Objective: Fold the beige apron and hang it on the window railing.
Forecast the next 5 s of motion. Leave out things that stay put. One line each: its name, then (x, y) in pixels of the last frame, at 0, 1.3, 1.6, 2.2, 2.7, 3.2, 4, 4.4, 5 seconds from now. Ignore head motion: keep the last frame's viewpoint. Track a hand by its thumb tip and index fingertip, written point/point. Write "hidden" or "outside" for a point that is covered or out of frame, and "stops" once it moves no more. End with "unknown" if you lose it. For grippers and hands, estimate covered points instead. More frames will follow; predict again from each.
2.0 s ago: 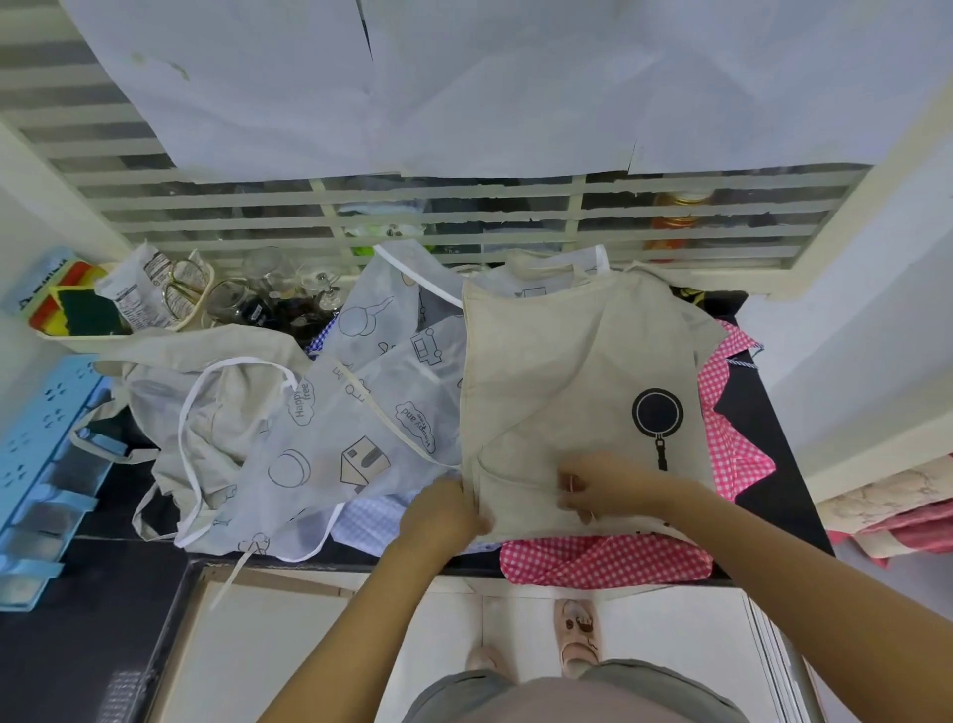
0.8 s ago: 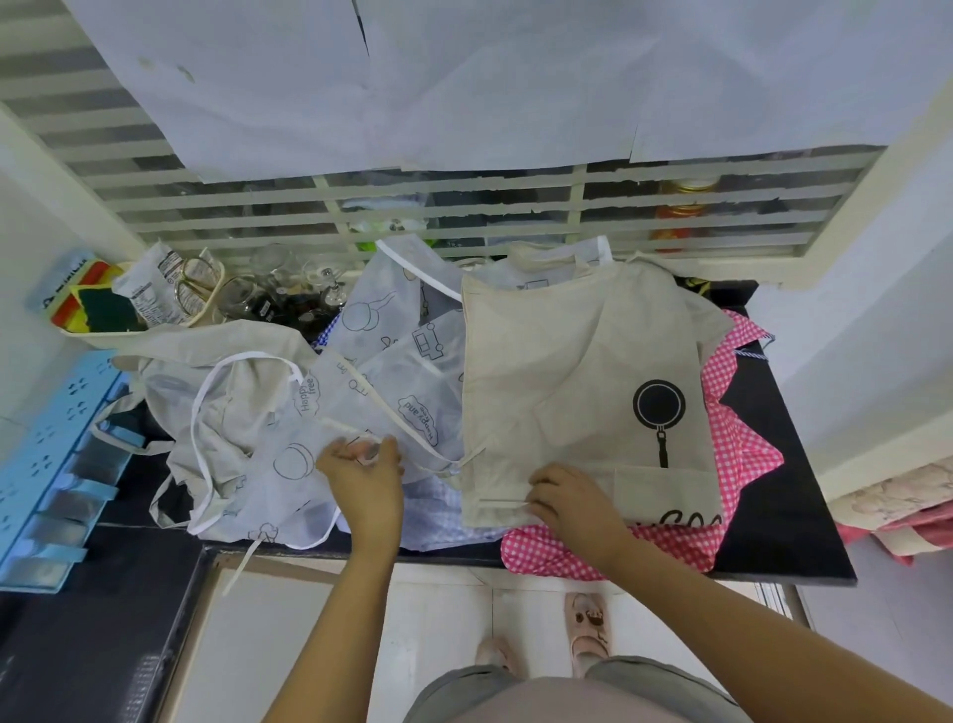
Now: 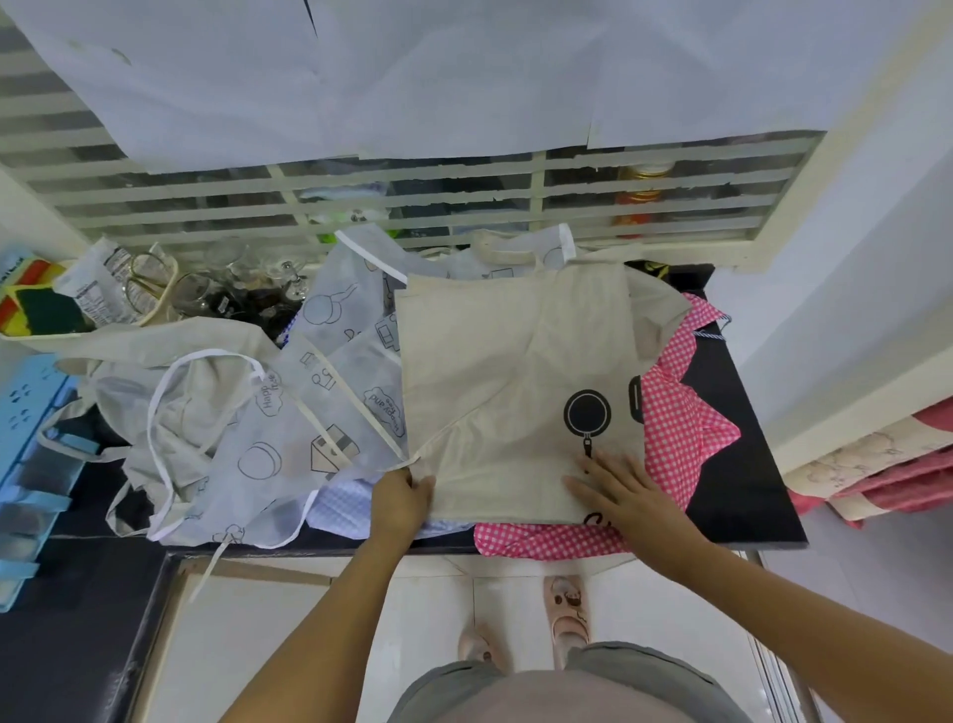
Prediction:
beige apron with black utensil print: (524, 397) (519, 412) (524, 409) (524, 421) (534, 444) (539, 431) (539, 425) (571, 460) (592, 456)
left hand: (425, 482)/(417, 500) (522, 546)/(497, 479) (467, 526)/(514, 468) (515, 474)/(489, 487) (499, 398)/(480, 404) (511, 371)/(491, 366) (594, 492)/(560, 412) (586, 561)/(582, 444) (583, 528)/(574, 456)
right hand: (627, 551)/(575, 482) (594, 512)/(600, 503) (605, 500)/(618, 510) (623, 506)/(607, 501) (629, 466)/(625, 471) (634, 398)/(632, 397) (629, 385)/(627, 377) (662, 509)/(660, 492) (698, 423)/(739, 397)

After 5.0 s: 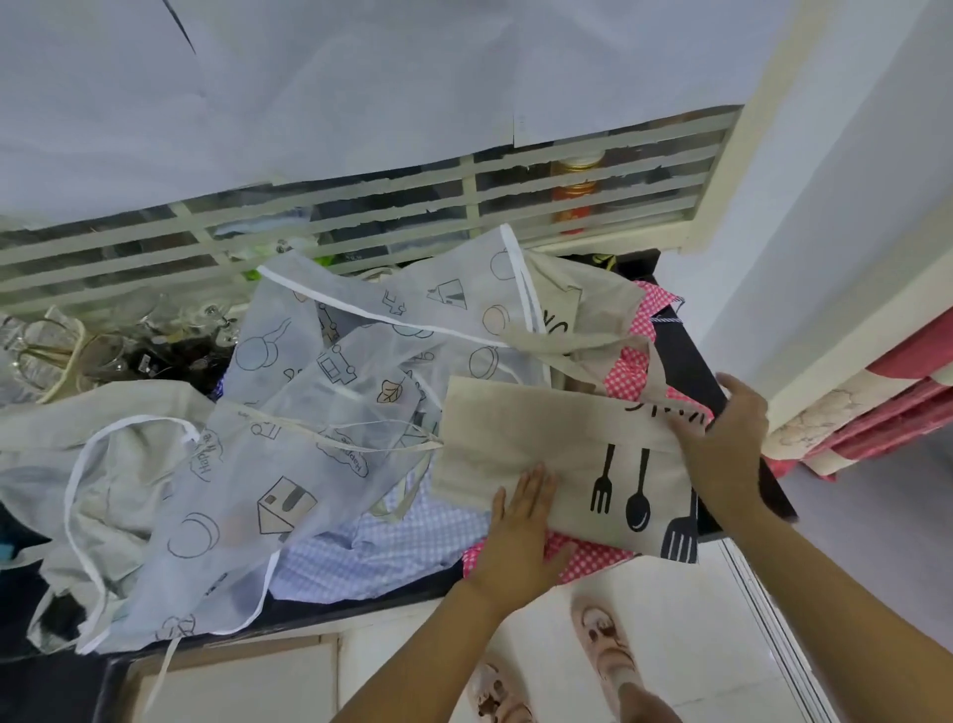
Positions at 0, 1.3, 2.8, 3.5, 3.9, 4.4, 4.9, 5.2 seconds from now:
beige apron with black utensil print: (569, 465) (600, 465) (601, 478) (599, 487) (594, 492) (590, 487) stops
left hand: (572, 544)/(550, 467) (448, 384)/(481, 391) (511, 452)/(509, 472) (508, 465)/(501, 472) (494, 514)/(497, 508) (484, 474)/(501, 485) (454, 440)/(483, 456) (534, 450)/(454, 448)
right hand: (670, 413)/(706, 381) (563, 458)/(551, 399) (526, 453)/(492, 428) (531, 465)/(485, 446) (492, 456)/(491, 452) (519, 424)/(518, 428) (576, 452)/(585, 449) (600, 474)/(601, 483)

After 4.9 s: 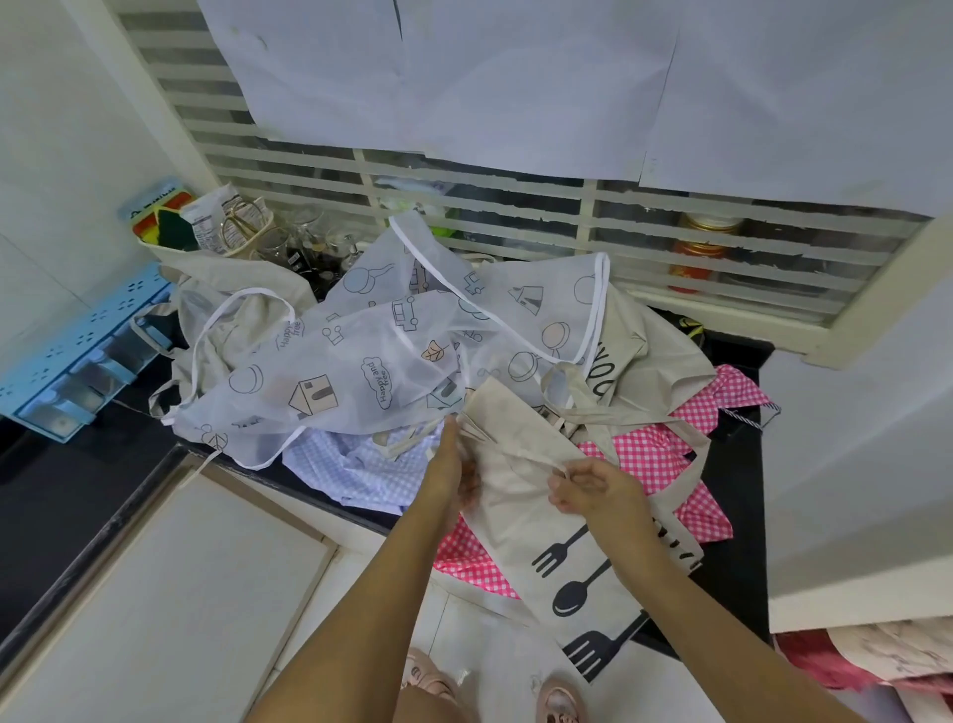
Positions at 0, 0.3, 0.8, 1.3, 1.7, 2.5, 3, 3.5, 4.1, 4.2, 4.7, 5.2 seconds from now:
beige apron with black utensil print: (548, 519) (554, 517) (550, 516) (541, 515) (522, 525) (522, 555) (526, 558) (505, 479) (500, 488) (502, 489) (500, 488) (520, 487)
left hand: (457, 415)/(480, 445) (521, 460)/(456, 423) (576, 551)/(556, 485) (540, 643)/(541, 521) (499, 607)/(536, 538) (475, 617)/(528, 571) (482, 617)/(517, 555) (473, 502)/(481, 503) (443, 467)/(459, 495) (443, 464)/(459, 497) (446, 493)/(428, 486) (518, 481)/(502, 431)
right hand: (548, 478)/(556, 479) (571, 516)/(567, 524) (598, 579)/(561, 521) (638, 693)/(577, 582) (545, 640)/(516, 577) (508, 584)/(442, 567) (542, 558)/(502, 545) (542, 393)/(515, 432) (529, 478)/(528, 470) (539, 455)/(550, 481) (544, 431)/(560, 478) (574, 493)/(579, 484)

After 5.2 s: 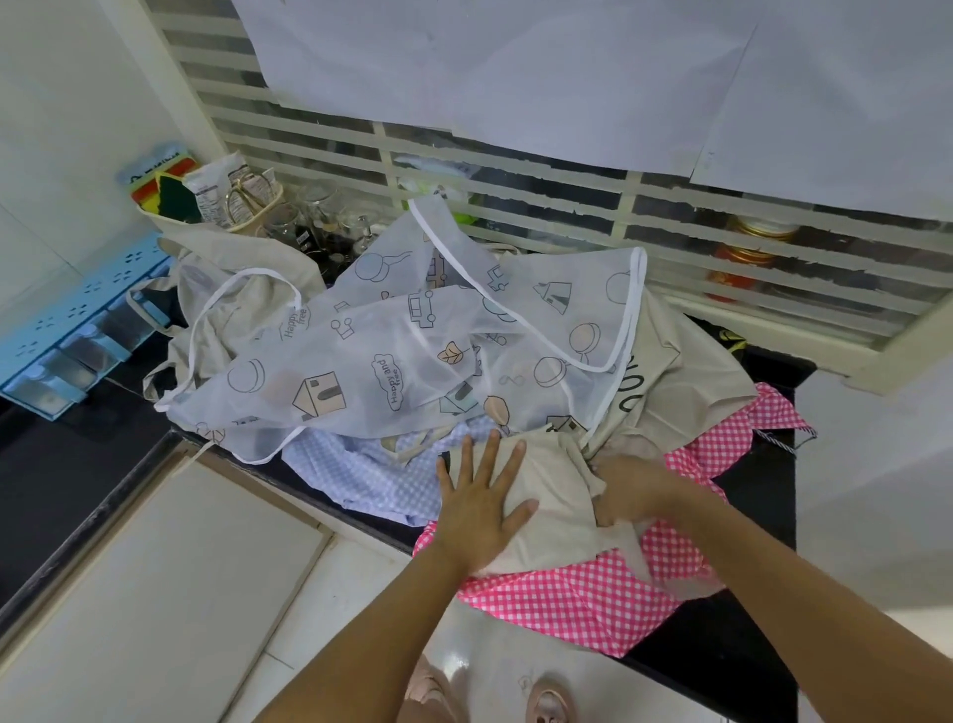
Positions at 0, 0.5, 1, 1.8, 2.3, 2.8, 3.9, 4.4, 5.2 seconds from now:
beige apron with black utensil print: (536, 504) (535, 500) (510, 502) (526, 500) (535, 501) (542, 457) (378, 239) (387, 271) (455, 292)
left hand: (536, 499)/(519, 442) (542, 506)/(520, 445) (508, 570)/(500, 498) (496, 497)/(478, 477) (501, 514)/(488, 480) (521, 447)/(528, 414) (353, 246)/(438, 264) (368, 189)/(428, 232) (441, 222)/(484, 239)
right hand: (595, 515)/(600, 505) (550, 531)/(502, 492) (553, 539)/(529, 483) (573, 466)/(575, 469) (572, 469)/(574, 475) (517, 461)/(516, 428) (380, 288)/(343, 246) (371, 201)/(371, 215) (525, 245)/(436, 209)

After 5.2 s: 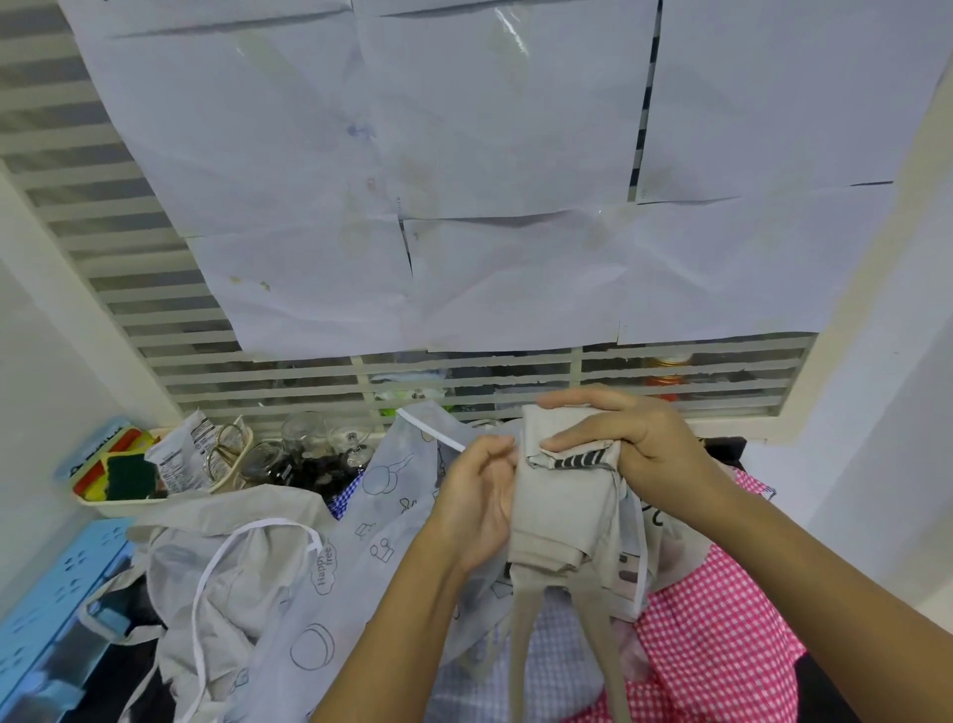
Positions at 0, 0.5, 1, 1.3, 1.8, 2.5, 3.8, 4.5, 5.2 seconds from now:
beige apron with black utensil print: (566, 492) (560, 478) (587, 451) (584, 464) (586, 500) (536, 414) (453, 429) (539, 449) (551, 410)
left hand: (531, 442)/(572, 445) (548, 431)/(567, 430) (564, 405)/(569, 406) (566, 442)/(571, 464) (580, 473)/(605, 475) (551, 425)/(525, 407) (446, 418)/(465, 411) (526, 422)/(498, 407) (552, 380)/(560, 366)
right hand: (594, 439)/(542, 438) (587, 433)/(555, 405) (597, 428)/(559, 435) (589, 459)/(577, 427) (595, 490)/(552, 481) (560, 500)/(563, 493) (687, 407)/(626, 415) (597, 483)/(550, 479) (615, 344)/(635, 382)

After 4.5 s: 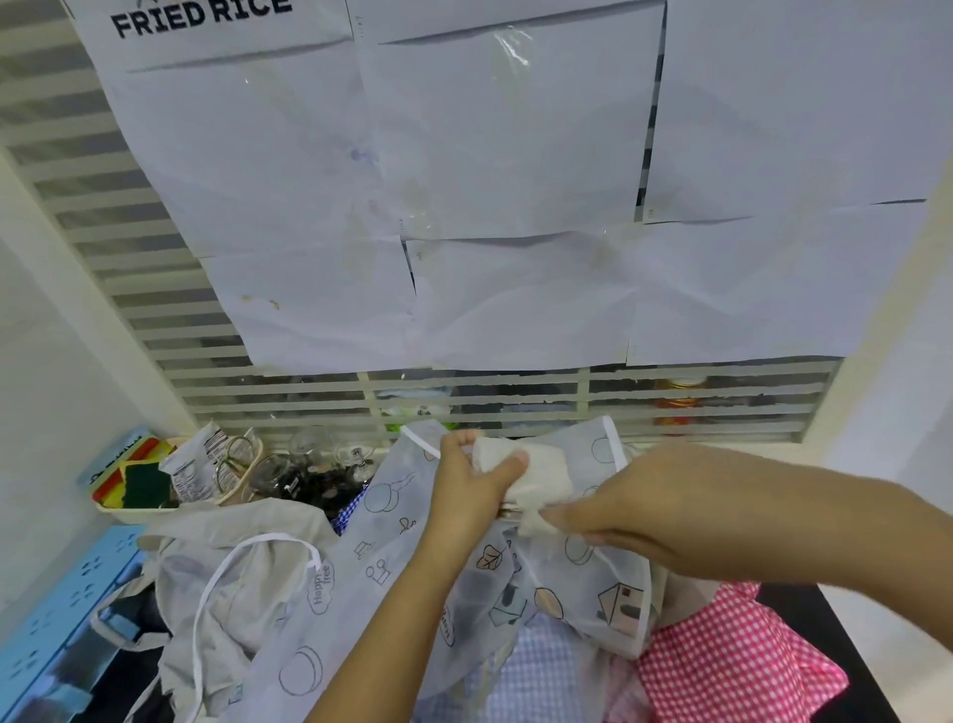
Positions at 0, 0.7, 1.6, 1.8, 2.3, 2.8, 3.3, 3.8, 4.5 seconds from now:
beige apron with black utensil print: (527, 483) (537, 446) (573, 495) (558, 481) (563, 491) (571, 493) (593, 458) (591, 343) (586, 71)
left hand: (519, 451)/(493, 434) (535, 418)/(547, 401) (576, 477)/(574, 462) (570, 469)/(548, 448) (568, 473)/(577, 470) (567, 508)/(577, 456) (593, 410)/(585, 393) (574, 304)/(603, 307) (565, 8)/(598, 22)
right hand: (579, 528)/(531, 520) (609, 375)/(627, 418) (602, 349)/(597, 302) (548, 423)/(553, 346) (515, 472)/(551, 370) (526, 491)/(551, 366) (554, 446)/(570, 342) (580, 310)/(620, 263) (605, 11)/outside

